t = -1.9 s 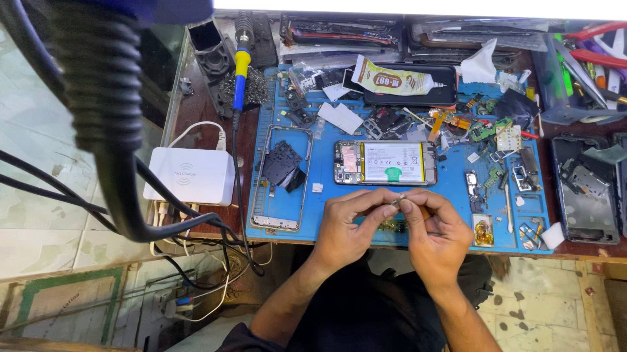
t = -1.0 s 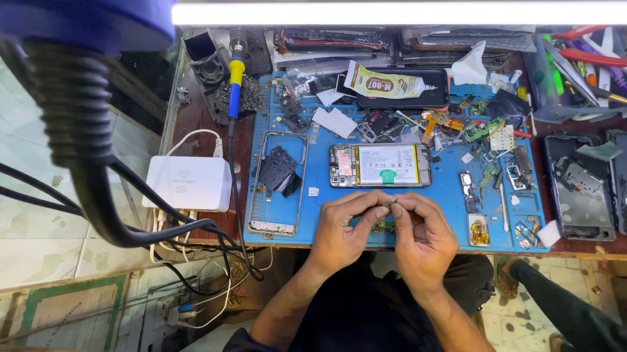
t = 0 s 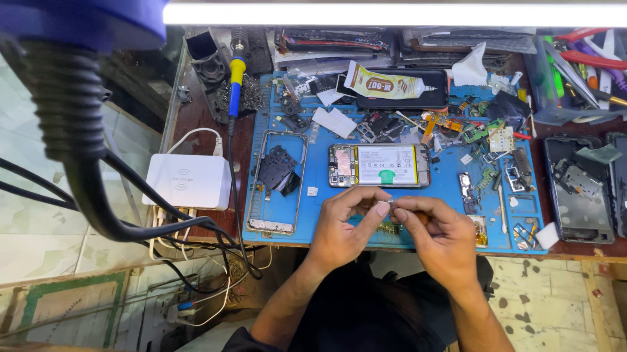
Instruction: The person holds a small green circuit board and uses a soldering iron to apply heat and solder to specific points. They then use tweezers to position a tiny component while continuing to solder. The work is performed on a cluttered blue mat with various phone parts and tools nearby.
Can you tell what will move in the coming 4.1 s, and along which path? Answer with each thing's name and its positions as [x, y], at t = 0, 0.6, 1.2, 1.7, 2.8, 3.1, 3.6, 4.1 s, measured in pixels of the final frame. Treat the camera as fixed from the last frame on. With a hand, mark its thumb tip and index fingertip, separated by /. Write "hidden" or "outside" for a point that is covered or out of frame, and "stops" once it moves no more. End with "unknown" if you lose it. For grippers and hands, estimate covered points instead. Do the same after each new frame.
left hand: [386, 206]/[388, 198] [390, 211]/[393, 206] [389, 213]/[394, 212] [391, 213]/[394, 209] [395, 217]/[395, 198] [389, 212]/[393, 195] [382, 210]/[394, 188] [380, 212]/[391, 202]
right hand: [402, 213]/[400, 201] [408, 213]/[402, 204] [405, 217]/[399, 208] [404, 213]/[402, 205] [400, 204]/[400, 199] [406, 208]/[401, 196] [409, 217]/[395, 203] [389, 221]/[389, 207]

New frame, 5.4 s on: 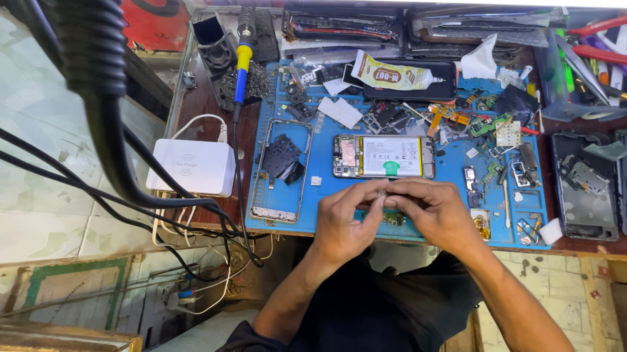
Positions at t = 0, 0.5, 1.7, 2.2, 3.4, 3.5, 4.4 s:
tiny metal component: [382, 194] hidden [394, 181] [404, 193] [405, 190] [406, 182] hidden
left hand: [383, 198]/[385, 180] [389, 200]/[392, 178] [385, 186]/[385, 178] [392, 197]/[398, 178] [394, 183]/[385, 180] [397, 181]/[395, 170] [375, 223]/[377, 205]
right hand: [392, 203]/[388, 189] [404, 191]/[391, 178] [401, 188]/[397, 175] [406, 198]/[400, 187] [413, 195]/[404, 176] [423, 195]/[416, 177] [441, 225]/[440, 214]

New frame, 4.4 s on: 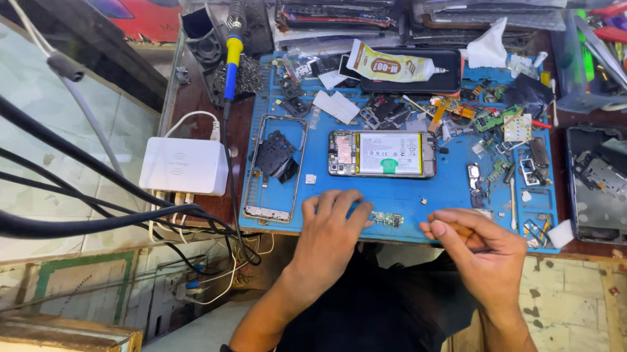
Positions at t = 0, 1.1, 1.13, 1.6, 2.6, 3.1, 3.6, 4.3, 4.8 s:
small green circuit board: [386, 218] [398, 189] [400, 190] [409, 190] [412, 196] [413, 206] [417, 218] [410, 218] [408, 219]
left hand: [368, 223]/[371, 205] [381, 200]/[386, 189] [382, 200]/[387, 189] [389, 195]/[397, 184] [390, 199]/[398, 188] [391, 209]/[403, 203] [394, 220]/[407, 214] [399, 224]/[403, 220] [395, 223]/[402, 220]
right hand: [439, 226]/[439, 214] [420, 216]/[418, 206] [419, 216]/[418, 206] [416, 211]/[430, 201] [413, 209]/[445, 195] [415, 219]/[429, 201] [421, 230]/[439, 214] [413, 230]/[428, 214] [410, 233]/[428, 214]

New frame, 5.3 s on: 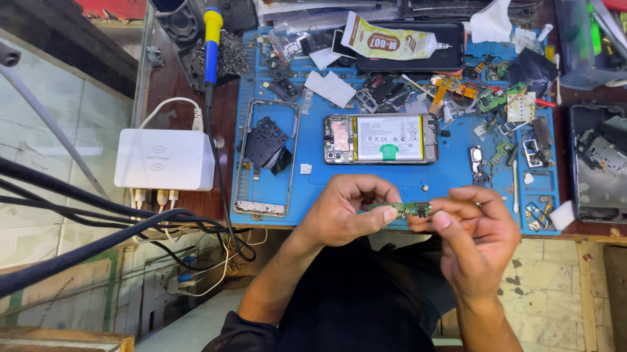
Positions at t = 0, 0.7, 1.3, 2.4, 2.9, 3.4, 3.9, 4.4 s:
small green circuit board: [408, 209] [324, 278] [337, 283] [394, 219] [398, 217] [397, 215] [393, 210] [390, 211]
blue and yellow soldering iron: [213, 24] [207, 11] [366, 51] [515, 233] [516, 279] [512, 277] outside [470, 329]
left hand: [390, 213]/[398, 206] [307, 285]/[309, 269] [319, 286]/[322, 274] [381, 224]/[384, 217] [385, 220]/[387, 216] [381, 217]/[386, 212] [377, 215]/[381, 210] [378, 216]/[381, 211]
right hand: [445, 214]/[458, 190] [215, 47]/[205, 37] [384, 104]/[366, 75] [494, 243]/[530, 235] [514, 285]/[528, 287] [509, 281]/[525, 281] [482, 339]/[477, 338] [487, 329]/[458, 324]

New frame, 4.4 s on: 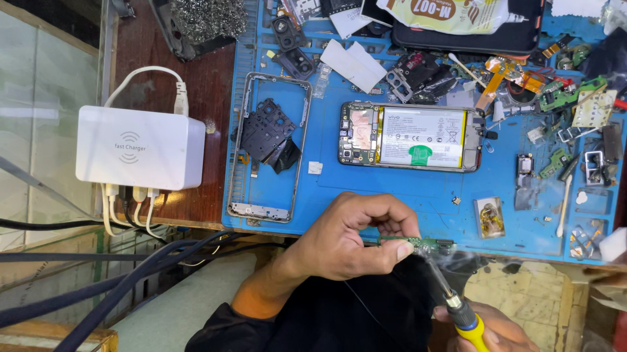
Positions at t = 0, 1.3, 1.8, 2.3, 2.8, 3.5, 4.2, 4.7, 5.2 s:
blue and yellow soldering iron: [472, 331] [479, 344] [551, 312] [539, 322] [539, 316] [478, 348] [465, 336] [505, 349] [494, 323]
right hand: [491, 334]/[457, 318] [491, 341]/[460, 324] [539, 311]/[528, 304] [537, 324]/[535, 317] [538, 324]/[556, 317] [494, 340]/[468, 313] [467, 339]/[449, 316] [494, 346]/[481, 325] [502, 337]/[500, 327]

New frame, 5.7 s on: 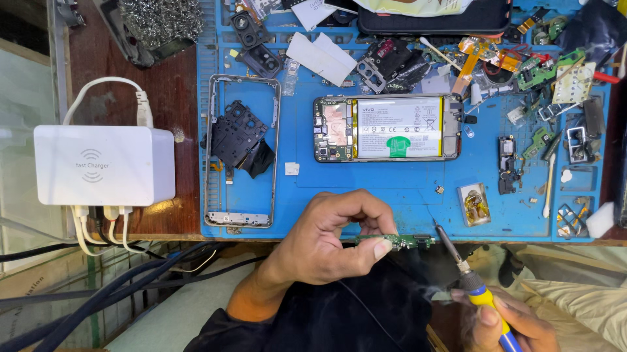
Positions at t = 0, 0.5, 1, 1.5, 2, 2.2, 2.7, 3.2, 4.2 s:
blue and yellow soldering iron: [483, 302] [484, 301] [492, 302] [534, 325] [471, 331] [465, 326] stops
right hand: [478, 304]/[471, 301] [493, 313]/[512, 306] [501, 312]/[509, 310] [582, 341]/[559, 324] [456, 337]/[447, 318] [476, 326]/[444, 314] [469, 319]/[452, 302] [468, 328]/[450, 310] [483, 319]/[451, 307]

